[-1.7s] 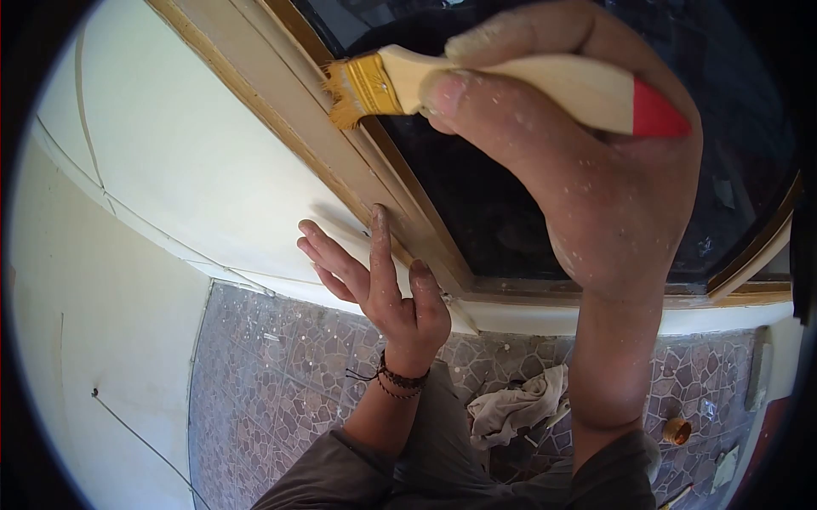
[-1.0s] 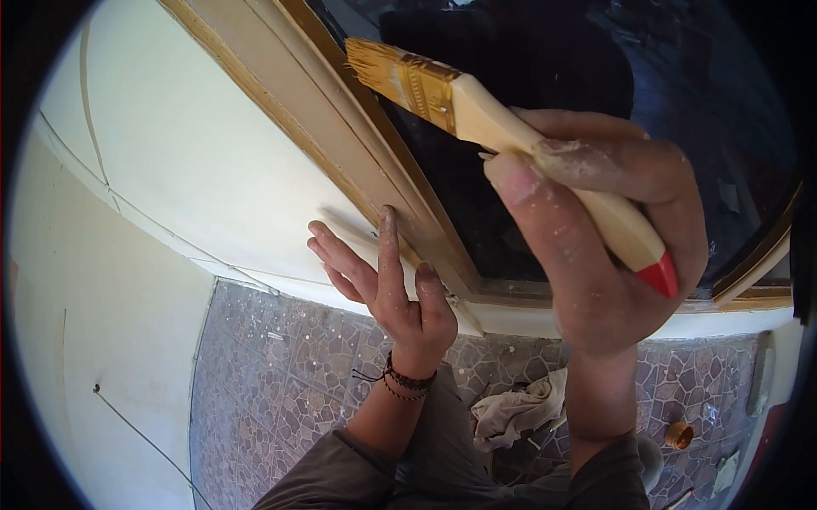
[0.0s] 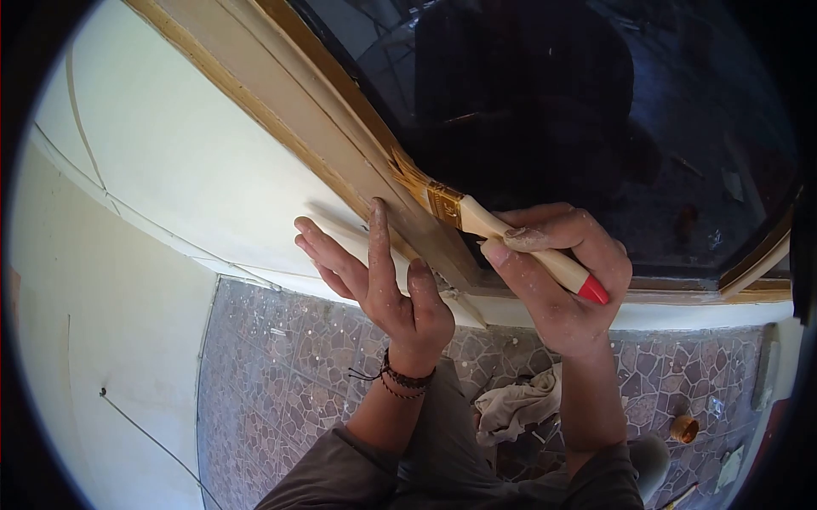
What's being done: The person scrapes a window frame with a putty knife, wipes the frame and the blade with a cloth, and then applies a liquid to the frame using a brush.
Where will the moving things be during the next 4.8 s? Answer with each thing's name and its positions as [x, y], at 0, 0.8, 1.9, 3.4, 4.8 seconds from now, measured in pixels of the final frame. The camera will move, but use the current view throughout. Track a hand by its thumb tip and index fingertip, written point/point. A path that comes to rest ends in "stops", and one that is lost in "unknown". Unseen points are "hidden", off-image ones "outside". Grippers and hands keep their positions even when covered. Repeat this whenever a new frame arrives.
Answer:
red-tipped wooden paintbrush: [495, 227] [506, 248] [509, 261] [516, 271] [520, 282]
left hand: [412, 262]/[381, 203] [412, 260]/[386, 206] [411, 267]/[382, 204] [406, 277]/[369, 217] [411, 286]/[380, 223]
right hand: [499, 248]/[514, 241] [505, 263]/[518, 256] [505, 277]/[527, 271] [512, 284]/[528, 277] [517, 292]/[530, 286]

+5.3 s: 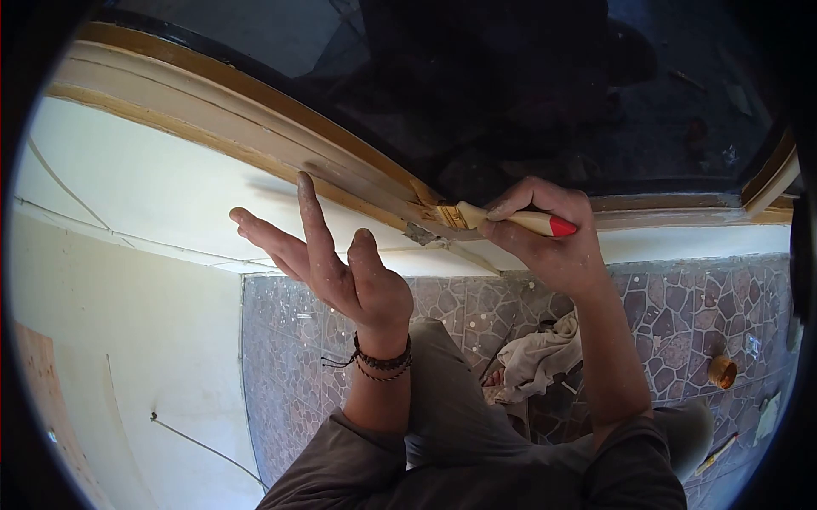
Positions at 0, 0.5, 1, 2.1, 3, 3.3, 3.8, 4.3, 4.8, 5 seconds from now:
red-tipped wooden paintbrush: [492, 219] [496, 218] [501, 222] [507, 230] [513, 233] [518, 227] [517, 230] [516, 223] [510, 218] [498, 225]
right hand: [491, 229]/[502, 222] [494, 228]/[503, 219] [501, 228]/[506, 220] [503, 236]/[512, 230] [508, 236]/[513, 232] [516, 228]/[522, 221] [513, 234]/[519, 226] [507, 224]/[512, 217] [504, 219]/[504, 213] [491, 229]/[490, 219]

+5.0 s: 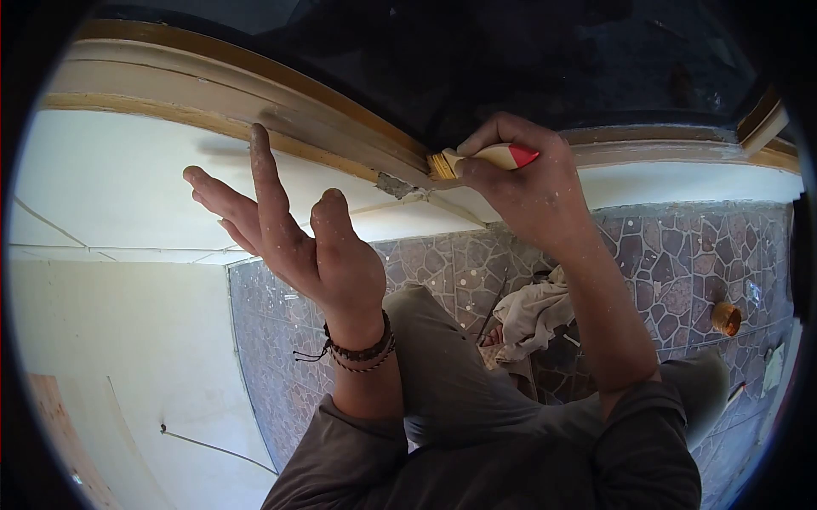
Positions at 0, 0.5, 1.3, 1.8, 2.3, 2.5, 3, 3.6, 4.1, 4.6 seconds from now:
red-tipped wooden paintbrush: [480, 159] [491, 155] [489, 151] [528, 196] [459, 221] [440, 221] [572, 219] [753, 278] [753, 334] [741, 329]
left hand: [306, 191]/[331, 187] [304, 191]/[329, 191] [286, 198]/[310, 205] [210, 310]/[171, 254] [223, 294]/[208, 229] [218, 285]/[212, 228] [223, 268]/[272, 247] [645, 395]/[649, 353] [702, 338]/[718, 312] [673, 361]/[689, 329]
right hand: [472, 164]/[471, 153] [478, 155]/[485, 150] [472, 153]/[483, 144] [517, 213]/[528, 193] [457, 235]/[459, 228] [439, 230]/[435, 227] [558, 242]/[562, 223] [758, 283]/[760, 268] [756, 337]/[759, 330] [739, 331]/[742, 324]

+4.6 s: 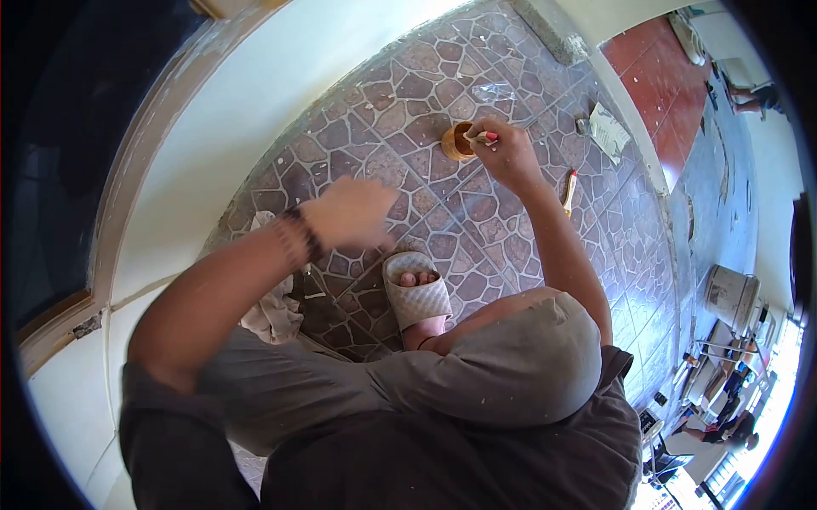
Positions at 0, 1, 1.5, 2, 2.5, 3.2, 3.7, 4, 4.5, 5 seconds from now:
red-tipped wooden paintbrush: [477, 136] [496, 143] [521, 149] [200, 47] [70, 292] [73, 288] [78, 318] [74, 314] [75, 282] [72, 279]
small orange paint cup: [458, 142] [464, 141] [461, 138] [442, 147] stops
left hand: [386, 246]/[387, 198] [468, 162]/[466, 123] [452, 163]/[445, 120] [272, 277]/[260, 278] [256, 384]/[257, 361] [230, 396]/[228, 367] unknown
right hand: [476, 141]/[474, 131] [491, 150]/[496, 139] [537, 154]/[533, 147] [200, 7]/outside [71, 302]/[67, 277] [72, 296]/[69, 272] [85, 328]/[74, 316] [78, 320]/[70, 306] [70, 282]/[69, 260] [68, 283]/[68, 263]

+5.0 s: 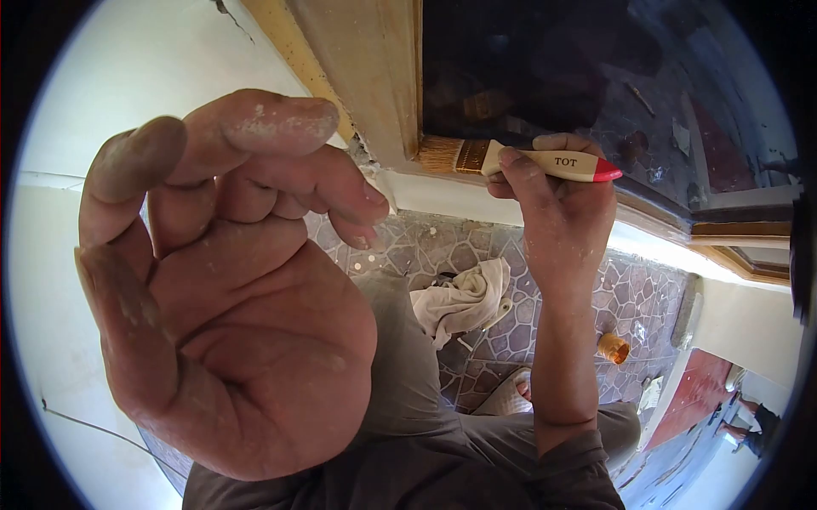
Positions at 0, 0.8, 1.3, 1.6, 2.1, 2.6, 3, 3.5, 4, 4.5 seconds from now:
red-tipped wooden paintbrush: [517, 161] [510, 161] [518, 167] [511, 163] [513, 171] [554, 174] [527, 167] [554, 175] [528, 155] [559, 162]
left hand: [82, 271]/[219, 51] [74, 274]/[213, 50] [70, 339]/[128, 101] [68, 334]/[235, 20] [78, 375]/[138, 97] [77, 373]/[144, 115] [94, 372]/[183, 108] [77, 290]/[264, 18] [112, 409]/[138, 133] [104, 382]/[127, 128]
right hand: [512, 153]/[535, 145] [503, 153]/[528, 147] [509, 159]/[535, 152] [499, 158]/[525, 150] [507, 164]/[529, 158] [552, 166]/[569, 160] [519, 160]/[544, 151] [530, 163]/[565, 171] [506, 142]/[543, 152] [535, 152]/[571, 161]

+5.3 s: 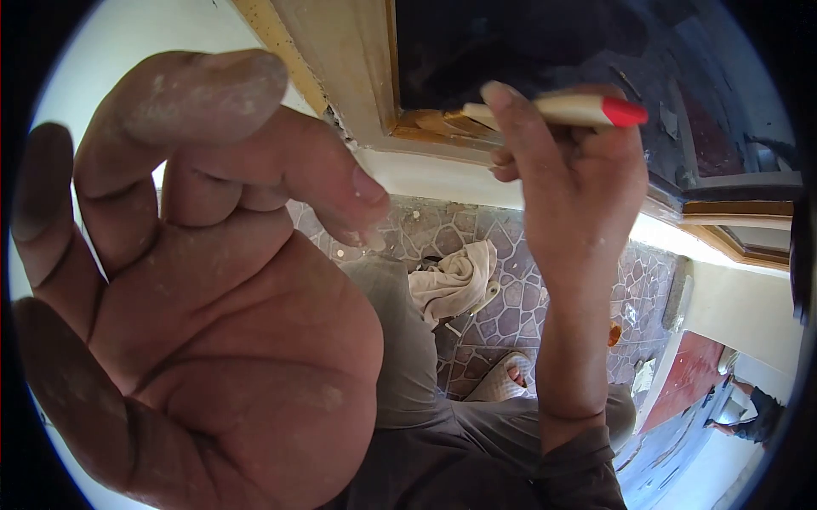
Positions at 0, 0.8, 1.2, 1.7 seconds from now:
red-tipped wooden paintbrush: [536, 112] [559, 114] [579, 118] hidden
left hand: [48, 346]/[84, 71] [80, 354]/[314, 118] [116, 371]/[349, 146] [115, 372]/[352, 136]
right hand: [500, 97]/[535, 109] [525, 101]/[562, 108] [551, 104]/[581, 113] unknown

